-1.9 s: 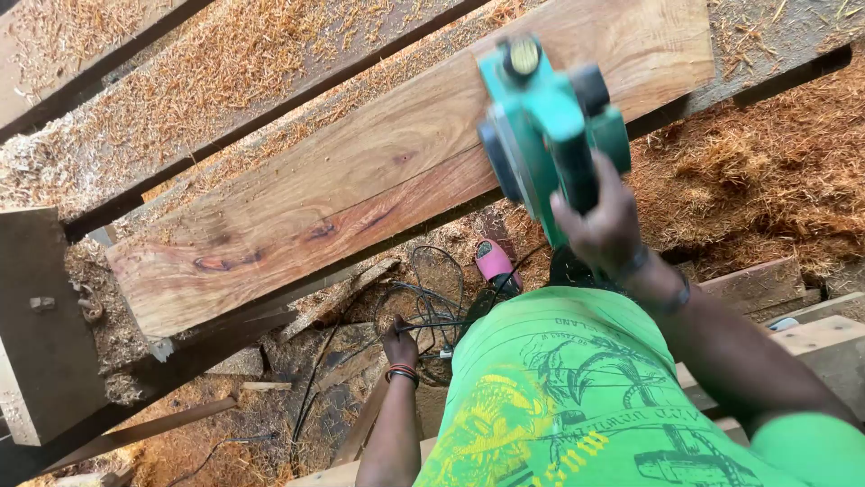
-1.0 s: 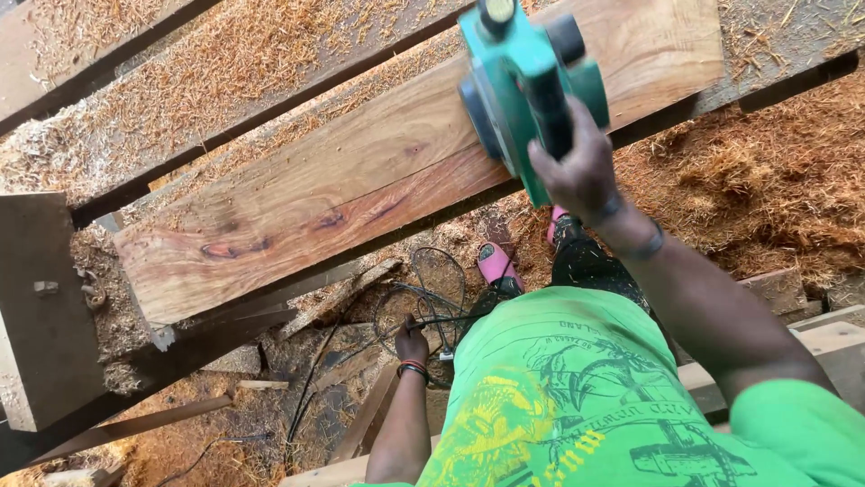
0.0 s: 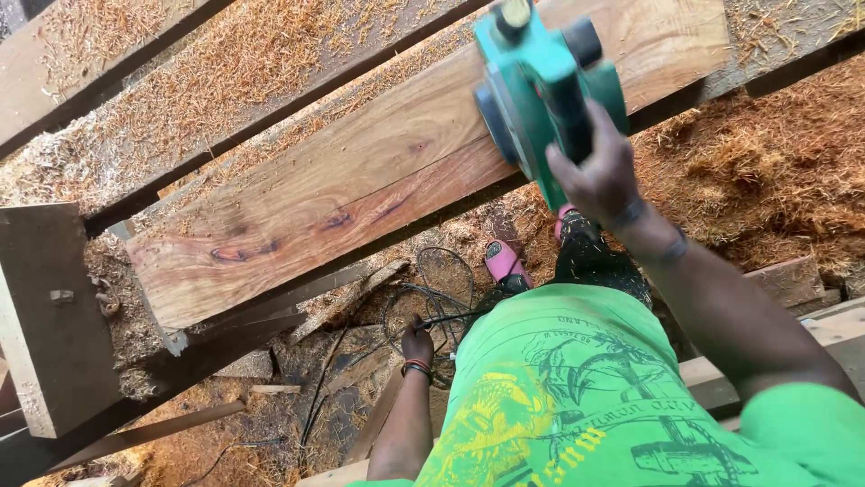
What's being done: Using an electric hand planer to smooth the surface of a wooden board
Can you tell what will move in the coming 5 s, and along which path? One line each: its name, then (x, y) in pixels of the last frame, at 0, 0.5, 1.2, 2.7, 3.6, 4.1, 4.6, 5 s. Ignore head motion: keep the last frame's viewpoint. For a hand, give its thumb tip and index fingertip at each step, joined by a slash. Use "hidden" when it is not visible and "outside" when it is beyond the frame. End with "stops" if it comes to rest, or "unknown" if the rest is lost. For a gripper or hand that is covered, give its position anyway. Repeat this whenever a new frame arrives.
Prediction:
teal electric hand planer: (547, 97) (549, 109) (534, 54) (540, 59) (525, 26) (607, 140) (558, 7) (635, 142)
black power cord: (450, 318) (410, 330) (413, 253) (418, 257) (411, 254) (416, 270) (416, 252) (415, 260)
left hand: (413, 311)/(427, 325) (344, 298)/(361, 294) (302, 197)/(304, 188) (313, 200)/(310, 190) (308, 194)/(307, 184) stops
right hand: (550, 147)/(563, 110) (552, 160)/(565, 120) (532, 95)/(543, 55) (537, 96)/(551, 55) (519, 31)/outside (619, 202)/(636, 172) (551, 24)/outside (646, 208)/(660, 174)

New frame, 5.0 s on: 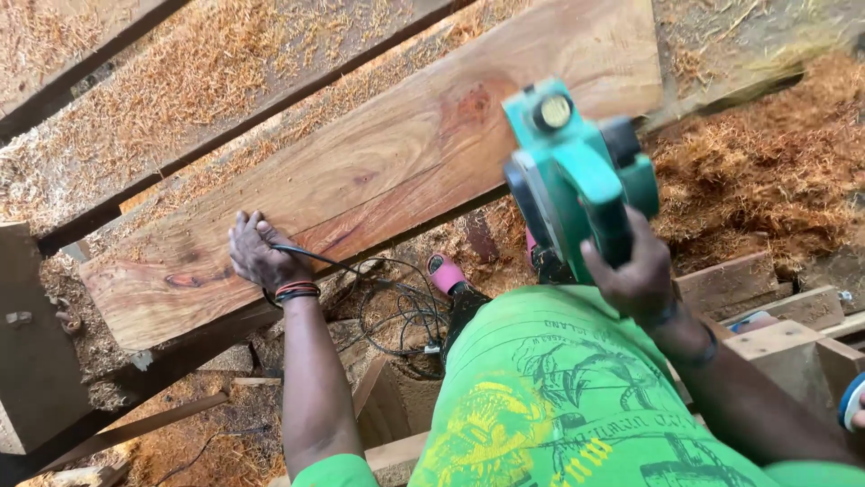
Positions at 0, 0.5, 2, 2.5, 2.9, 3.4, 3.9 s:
teal electric hand planer: (578, 179) (524, 48) (614, 167) (559, 25) (611, 112) (599, 42) (626, 102)
black power cord: (376, 280) (378, 261) (375, 272) (377, 264) stops
right hand: (587, 245)/(602, 210) (521, 76)/(535, 36) (624, 237)/(645, 205) (552, 56)/(573, 12) (612, 176)/(631, 142) (597, 97)/(608, 69) (627, 167)/(647, 128)

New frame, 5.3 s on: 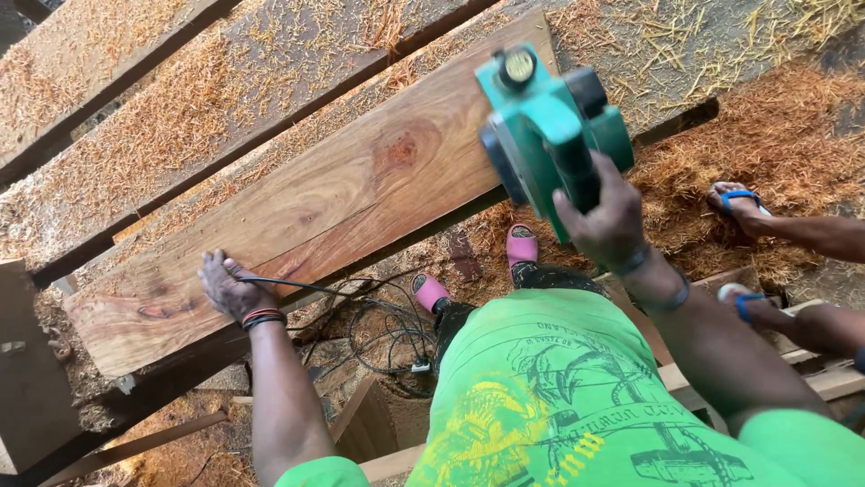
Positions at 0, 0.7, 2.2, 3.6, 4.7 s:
teal electric hand planer: (553, 138) (589, 166) (548, 55) (556, 96) (582, 125)
right hand: (558, 192)/(572, 160) (596, 229)/(614, 194) (553, 98)/(562, 65) (562, 148)/(579, 109) (588, 184)/(606, 150)

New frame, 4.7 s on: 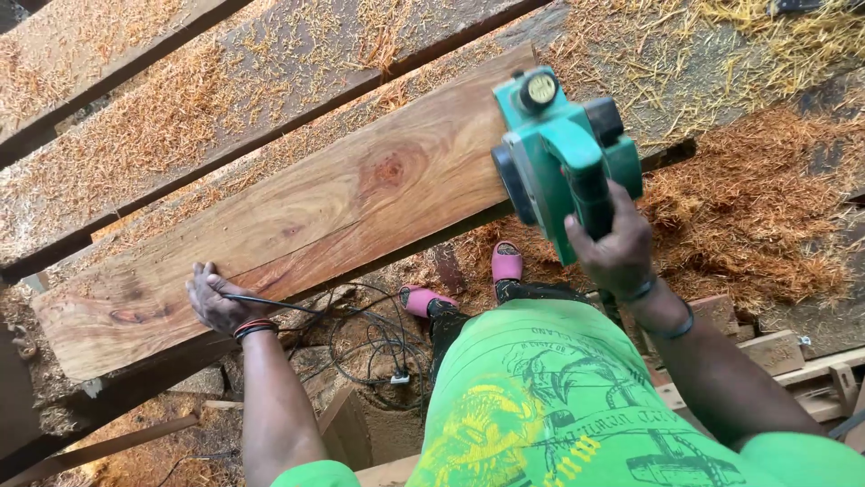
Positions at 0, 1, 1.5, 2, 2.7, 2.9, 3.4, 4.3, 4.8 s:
teal electric hand planer: (566, 160) (560, 162) (514, 51) (574, 203) (507, 55) (523, 104) (520, 167) (539, 224) (458, 91)
black power cord: (341, 313) (348, 335) (344, 307) (341, 327) (348, 316) (344, 300) (335, 317) (340, 337) (343, 309)
right hand: (570, 217)/(588, 185) (565, 221)/(580, 190) (515, 80)/(529, 35) (583, 265)/(599, 234) (505, 81)/(520, 34) (524, 149)/(531, 116) (522, 221)/(536, 188) (543, 285)/(559, 254) (457, 117)/(471, 73)

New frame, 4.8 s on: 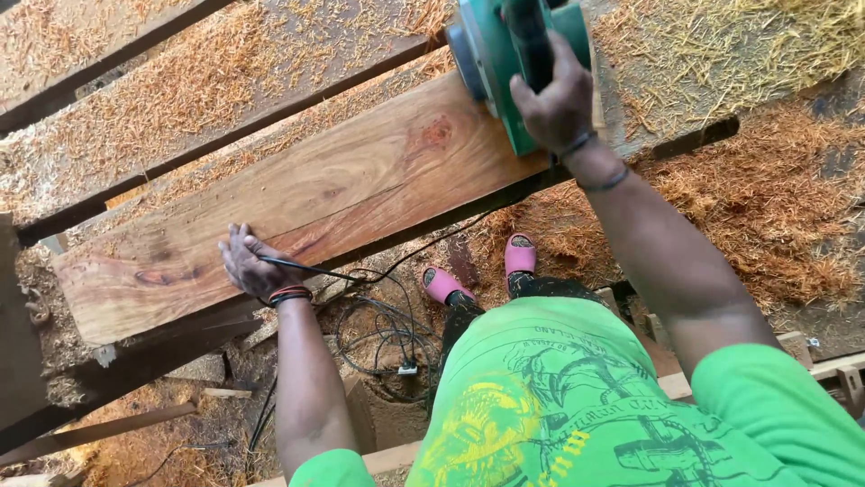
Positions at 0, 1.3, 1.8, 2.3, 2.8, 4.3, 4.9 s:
teal electric hand planer: (516, 49) (487, 58) (523, 203) (454, 67) (502, 214) (453, 114) (501, 184)
black power cord: (372, 280) (367, 296) (355, 315) (353, 291) (352, 311) (340, 292) (349, 293)
right hand: (513, 76)/(531, 31) (488, 86)/(500, 36) (528, 264)/(543, 231) (455, 99)/(467, 52) (508, 276)/(522, 241) (458, 159)/(471, 116) (507, 242)/(524, 207)

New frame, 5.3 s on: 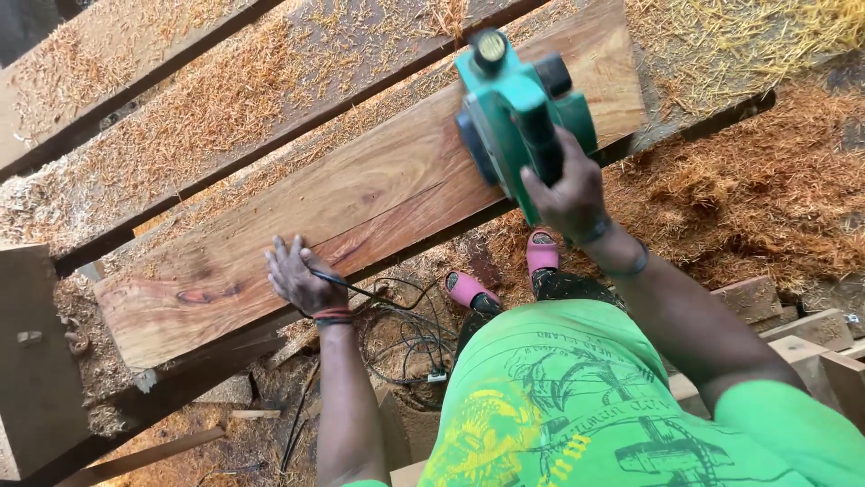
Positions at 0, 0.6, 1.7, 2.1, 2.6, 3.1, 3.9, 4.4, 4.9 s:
teal electric hand planer: (524, 122) (499, 73) (498, 79) (509, 74) (525, 83) (570, 189) (541, 128) (513, 77) (566, 152)
black power cord: (406, 306) (453, 325) (453, 325) (453, 325) (495, 268) (427, 336) (408, 304) (404, 292) (413, 313)
left hand: (302, 250)/(300, 236) (387, 222)/(383, 203) (472, 12)/outside (484, 146)/(475, 141) (516, 269)/(505, 284) (371, 327)/(374, 339) (308, 284)/(263, 295) (309, 286)/(264, 298) (305, 285)/(266, 303)
right hand: (525, 169)/(542, 129) (497, 118)/(512, 73) (501, 126)/(515, 76) (504, 119)/(515, 73) (522, 129)/(535, 82) (580, 247)/(596, 210) (542, 177)/(556, 138) (516, 116)/(528, 75) (576, 213)/(589, 176)

